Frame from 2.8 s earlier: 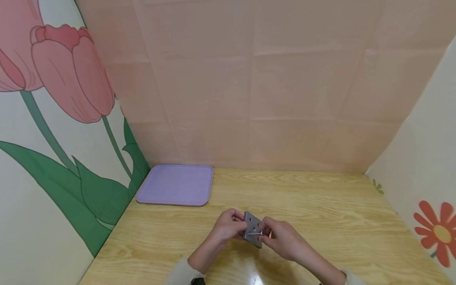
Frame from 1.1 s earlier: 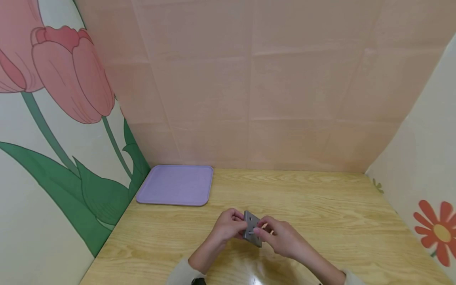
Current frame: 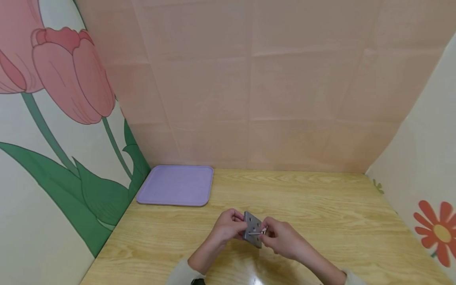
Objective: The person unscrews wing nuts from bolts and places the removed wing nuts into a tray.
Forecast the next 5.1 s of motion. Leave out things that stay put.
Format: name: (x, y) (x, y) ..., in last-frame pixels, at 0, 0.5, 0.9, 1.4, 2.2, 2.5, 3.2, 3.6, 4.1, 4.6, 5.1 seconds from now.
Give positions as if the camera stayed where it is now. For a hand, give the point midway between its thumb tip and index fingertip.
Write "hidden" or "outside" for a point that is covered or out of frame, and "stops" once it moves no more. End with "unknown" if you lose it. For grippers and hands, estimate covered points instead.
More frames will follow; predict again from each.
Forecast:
gray metal plate with holes and bolt: (253, 230) (254, 229) (253, 230) (254, 233) (247, 237) (242, 241) (237, 245) stops
silver wing nut: (264, 230) (264, 230) (265, 229) (265, 227) (264, 224) (264, 219) (253, 203) (235, 197) (211, 193) (202, 196) (201, 199)
left hand: (255, 225) (255, 224) (254, 225) (255, 228) (248, 232) (243, 235) (236, 241) stops
right hand: (268, 236) (269, 235) (270, 232) (272, 231) (273, 227) (272, 222) (261, 206) (243, 199) (220, 194) (210, 198) (209, 199)

